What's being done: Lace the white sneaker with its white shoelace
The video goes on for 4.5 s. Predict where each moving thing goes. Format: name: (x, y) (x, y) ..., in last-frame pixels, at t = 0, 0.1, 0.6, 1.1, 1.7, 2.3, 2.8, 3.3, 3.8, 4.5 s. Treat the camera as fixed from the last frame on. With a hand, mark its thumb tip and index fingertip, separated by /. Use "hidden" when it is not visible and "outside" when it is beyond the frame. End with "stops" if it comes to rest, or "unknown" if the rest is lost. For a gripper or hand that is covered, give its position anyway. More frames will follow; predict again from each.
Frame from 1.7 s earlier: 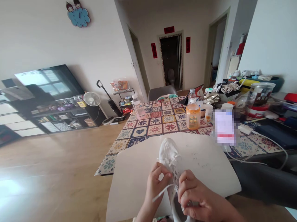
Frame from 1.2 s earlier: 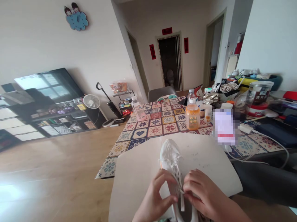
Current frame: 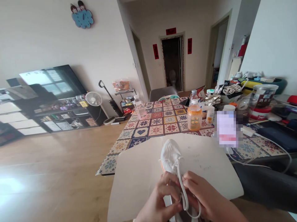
white shoelace: (183, 190) (184, 190) (180, 188) (182, 187) (183, 194) (184, 202) (180, 184) (182, 190) (180, 187) (183, 186)
left hand: (183, 206)/(177, 210) (182, 210)/(178, 211) outside outside/(180, 213) (188, 213)/(189, 217) (186, 206)/(186, 210) (141, 165)/(139, 168) (170, 195)/(169, 198) (164, 195)/(163, 202) (179, 192)/(182, 199)
right hand: (185, 194)/(184, 199) (184, 193)/(184, 201) (208, 205)/(209, 219) (201, 201)/(197, 199) (190, 207)/(189, 208) (191, 211)/(184, 204) (223, 161)/(222, 171) (190, 184)/(196, 194) (208, 204)/(205, 210) (188, 188)/(186, 193)

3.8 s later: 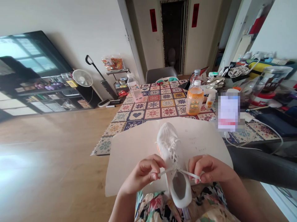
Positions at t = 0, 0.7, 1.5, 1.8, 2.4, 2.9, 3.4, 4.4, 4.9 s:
white shoelace: (175, 169) (178, 168) (179, 167) (177, 166) (177, 169) (176, 171) (176, 173) (177, 175) (178, 178)
left hand: (159, 177)/(157, 181) (174, 174)/(176, 180) (179, 171)/(176, 176) (177, 169)/(177, 173) (175, 167)/(176, 172) (170, 160)/(172, 163) (166, 155)/(169, 159) (175, 178)/(173, 173) (173, 175)/(174, 172)
right hand: (202, 184)/(198, 188) (184, 171)/(180, 174) (182, 164)/(181, 168) (179, 171)/(174, 168) (180, 171)/(178, 169) (184, 187)/(183, 189) (185, 189)/(186, 192) (182, 171)/(180, 177) outside

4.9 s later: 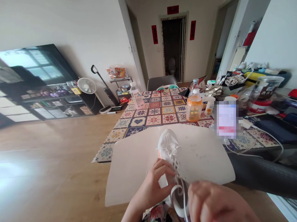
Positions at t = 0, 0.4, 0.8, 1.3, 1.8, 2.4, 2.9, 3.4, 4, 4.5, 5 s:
white shoelace: (180, 185) (179, 188) (175, 185) (181, 182) (181, 189) (189, 194) (176, 191) (179, 184) (176, 175) stops
left hand: (175, 183)/(176, 179) (178, 191)/(176, 196) outside/(156, 219) (177, 208)/(182, 197) (183, 191)/(181, 197) (186, 199)/(186, 207) (183, 195)/(185, 200) (181, 190)/(180, 190) (147, 158)/(146, 160) (162, 179)/(160, 185) (159, 187)/(159, 188)
right hand: outside (181, 182)/(179, 186) outside (194, 181)/(191, 181) (184, 193)/(176, 190) (198, 185)/(196, 189) (182, 192)/(178, 199) (190, 198)/(180, 194) (217, 161)/(214, 170) (185, 173)/(190, 177) (200, 183)/(196, 189)

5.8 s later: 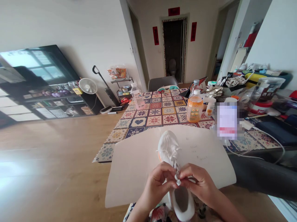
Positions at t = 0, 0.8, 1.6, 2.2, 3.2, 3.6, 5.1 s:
white shoelace: (178, 181) (178, 176) (179, 182) (177, 176) (179, 182) (180, 189) (176, 177)
left hand: (178, 187)/(177, 176) (178, 179)/(177, 182) (179, 178)/(176, 183) (170, 162)/(169, 170) (177, 186)/(175, 183) (174, 184)/(176, 184) (97, 208)/(125, 207)
right hand: (179, 184)/(180, 183) (181, 180)/(174, 179) (179, 183)/(179, 181) (181, 199)/(187, 209) (184, 174)/(183, 184) (200, 210)/(196, 212) unknown

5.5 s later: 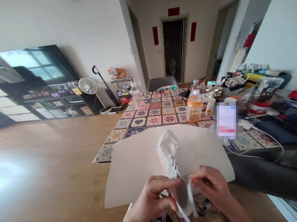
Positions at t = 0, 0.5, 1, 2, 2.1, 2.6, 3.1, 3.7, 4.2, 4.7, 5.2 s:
white shoelace: (184, 185) (181, 191) (182, 195) (177, 189) (180, 187) (179, 187) (177, 173) (177, 177) (177, 177) (179, 176) (179, 175)
left hand: (178, 216)/(183, 192) (181, 198)/(180, 198) (183, 191)/(182, 194) (180, 193)/(182, 192) (180, 191)/(182, 194) (181, 190)/(178, 191) (140, 155)/(138, 161) (164, 181)/(164, 190) (166, 188)/(169, 193) (181, 179)/(176, 171) (183, 180)/(179, 183)
right hand: (194, 178)/(192, 182) (188, 187)/(186, 192) (183, 191)/(189, 198) (186, 191)/(178, 191) (186, 188)/(180, 193) (186, 198)/(177, 195) (216, 154)/(215, 166) (190, 166)/(195, 182) (197, 181)/(195, 184) (180, 176)/(179, 177) (181, 176)/(179, 178)

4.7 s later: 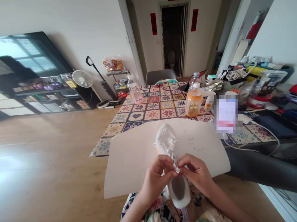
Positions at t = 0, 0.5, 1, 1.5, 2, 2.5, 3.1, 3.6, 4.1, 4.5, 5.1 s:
white shoelace: (177, 169) (177, 169) (176, 166) (177, 169) (174, 169) (174, 169) (175, 174) (171, 182) (170, 181) (174, 172) (178, 183)
left hand: (179, 172)/(174, 164) (180, 173)/(176, 175) (176, 171)/(175, 172) (177, 172)/(178, 171) (169, 159)/(167, 164) (164, 155)/(166, 159) (175, 180)/(174, 175) (176, 177)/(176, 179) (170, 182)/(168, 187) (121, 185)/(128, 190) (181, 185)/(178, 188)
right hand: (178, 169)/(177, 170) (179, 170)/(177, 172) (177, 173)/(173, 166) (178, 171)/(177, 172) (180, 185)/(183, 189) (180, 189)/(182, 193) (179, 179)/(173, 184) (179, 173)/(175, 172) (181, 185)/(182, 188) (226, 156)/(222, 164) (181, 190)/(177, 186)

